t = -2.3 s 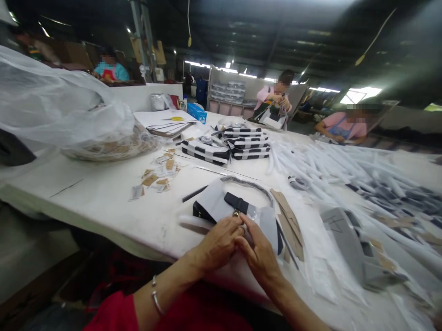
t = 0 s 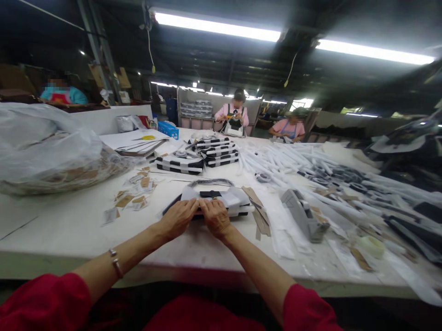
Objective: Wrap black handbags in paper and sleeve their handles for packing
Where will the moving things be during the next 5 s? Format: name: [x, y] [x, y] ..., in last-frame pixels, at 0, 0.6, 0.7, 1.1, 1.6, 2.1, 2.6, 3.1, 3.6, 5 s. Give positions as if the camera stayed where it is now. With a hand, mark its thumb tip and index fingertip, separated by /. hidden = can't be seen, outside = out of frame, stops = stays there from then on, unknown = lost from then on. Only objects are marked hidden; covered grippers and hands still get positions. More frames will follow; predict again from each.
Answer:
black handbag wrapped in white paper: [209, 200] [211, 198] [210, 197] [207, 197] [206, 192] [206, 191] [204, 187] [201, 185] [209, 192] [210, 208]
long translucent plastic strip: hidden hidden hidden [276, 223] [281, 231] [283, 231] [226, 217] [204, 253] [195, 240] [191, 236]
left hand: [185, 216]/[199, 204] [187, 209]/[200, 200] [187, 208]/[198, 200] [178, 209]/[187, 202] [174, 208]/[181, 197] [176, 207]/[179, 196] [175, 205]/[178, 195] [173, 209]/[171, 199] [175, 213]/[181, 202] [196, 226]/[202, 219]
right hand: [203, 209]/[199, 200] [201, 207]/[197, 198] [200, 207]/[197, 197] [212, 219]/[206, 204] [273, 216]/[274, 218] [278, 210]/[277, 214] [230, 223]/[232, 229] [209, 216]/[216, 204] [227, 205]/[223, 204] [194, 183]/[197, 185]

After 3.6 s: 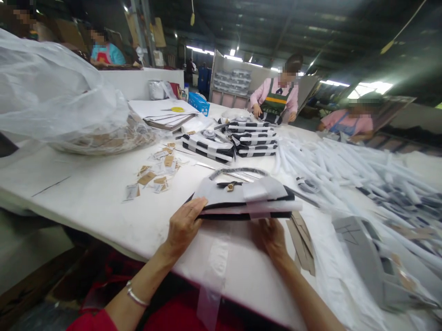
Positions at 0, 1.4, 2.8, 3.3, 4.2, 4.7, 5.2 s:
black handbag wrapped in white paper: [243, 197] [241, 219] [251, 231] [252, 230] [252, 230] [250, 225] [256, 226]
long translucent plastic strip: [218, 260] [215, 258] [207, 288] [215, 258] [221, 236] [220, 217] [228, 214]
left hand: [198, 213]/[207, 202] [221, 237]/[229, 231] [215, 252]/[224, 240] [220, 239]/[222, 242] [212, 248]/[219, 247] [225, 230]/[220, 212] [220, 221]/[221, 208]
right hand: [261, 216]/[254, 210] [223, 177]/[226, 179] [227, 257]/[215, 245] [216, 292]/[204, 282] [224, 237]/[220, 238] [227, 215]/[228, 221] [229, 216]/[232, 222]

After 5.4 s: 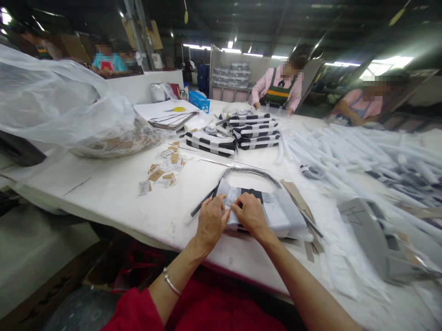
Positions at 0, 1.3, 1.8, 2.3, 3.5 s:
piece of clear tape: hidden [416, 251] outside [361, 241] [230, 188]
left hand: [227, 208]/[229, 198] [236, 229]/[243, 217] [236, 229]/[243, 217] [232, 230]/[240, 219] [231, 231]/[238, 218]
right hand: [234, 204]/[237, 209] [418, 248]/[417, 256] outside [358, 239]/[362, 248] [230, 200]/[225, 173]

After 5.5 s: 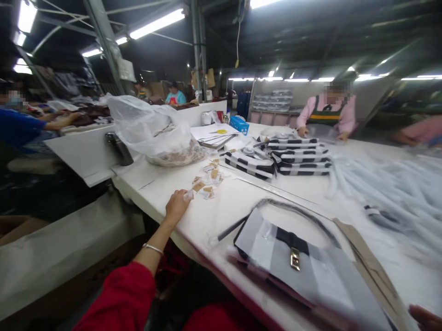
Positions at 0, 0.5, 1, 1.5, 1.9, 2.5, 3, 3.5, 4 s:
brown and white hang tag with string: [189, 195] [189, 196] [194, 194] [238, 245] [241, 236] [258, 228] [291, 234] [277, 225] [265, 212]
left hand: [190, 196]/[189, 193] [193, 191]/[189, 190] [202, 189]/[202, 187] [250, 231]/[249, 224] [252, 226]/[254, 215] [265, 228]/[269, 217] [248, 204]/[254, 205] [256, 204]/[261, 206] [252, 201]/[248, 208]

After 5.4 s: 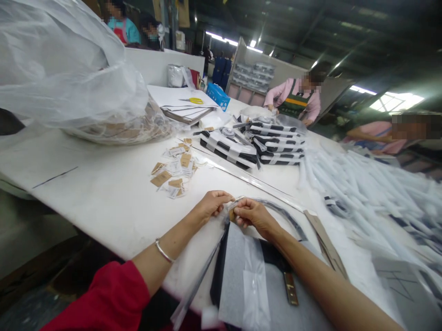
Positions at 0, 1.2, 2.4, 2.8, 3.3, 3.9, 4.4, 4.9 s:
black handbag wrapped in white paper: [273, 285] [273, 285] [273, 285] [273, 285] [274, 274] [289, 285] stops
brown and white hang tag with string: [233, 213] [224, 205] [221, 222] stops
coiled strap in a plastic sleeve: [336, 207] [336, 207] [336, 207] [336, 207] [336, 207] [337, 204] [333, 198] [262, 228]
left hand: [233, 199]/[233, 202] [222, 198]/[216, 203] [188, 175]/[186, 173] [194, 179]/[185, 174] [243, 207]/[237, 204] [246, 209]/[241, 204] [249, 195]/[243, 195] [245, 199]/[245, 199]
right hand: [234, 209]/[238, 209] [238, 207]/[237, 200] [249, 280]/[241, 255] outside outside [359, 218]/[350, 213] [338, 199]/[342, 190] [280, 213]/[277, 207]

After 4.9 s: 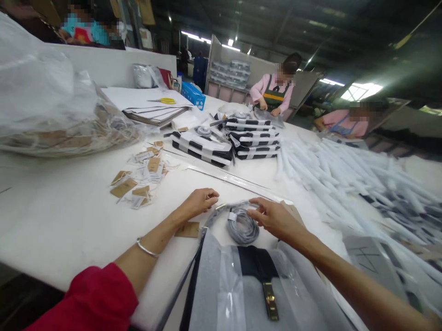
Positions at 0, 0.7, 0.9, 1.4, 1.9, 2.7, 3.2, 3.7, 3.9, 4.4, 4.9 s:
coiled strap in a plastic sleeve: [242, 225] [238, 229] [233, 221] [220, 214] [216, 210] [219, 207] [219, 206] [218, 207] [219, 208] [221, 211] [223, 212]
short translucent plastic strip: hidden hidden hidden hidden hidden outside outside [307, 234] [293, 210] [290, 208] [301, 216]
left hand: [218, 199]/[219, 198] [223, 205]/[229, 204] [224, 205]/[229, 203] [229, 207]/[227, 199] [229, 202]/[224, 199] [235, 202]/[229, 200] [235, 203]/[229, 199] [232, 204]/[229, 201] [231, 204]/[229, 201] stops
right hand: [250, 209]/[249, 202] [242, 216]/[237, 208] [237, 211]/[238, 206] [231, 207]/[230, 195] [234, 202]/[232, 197] outside/[383, 330] [372, 321]/[364, 316] [307, 225]/[303, 226] [292, 213]/[294, 212] [288, 210]/[291, 210] [301, 200]/[303, 206]

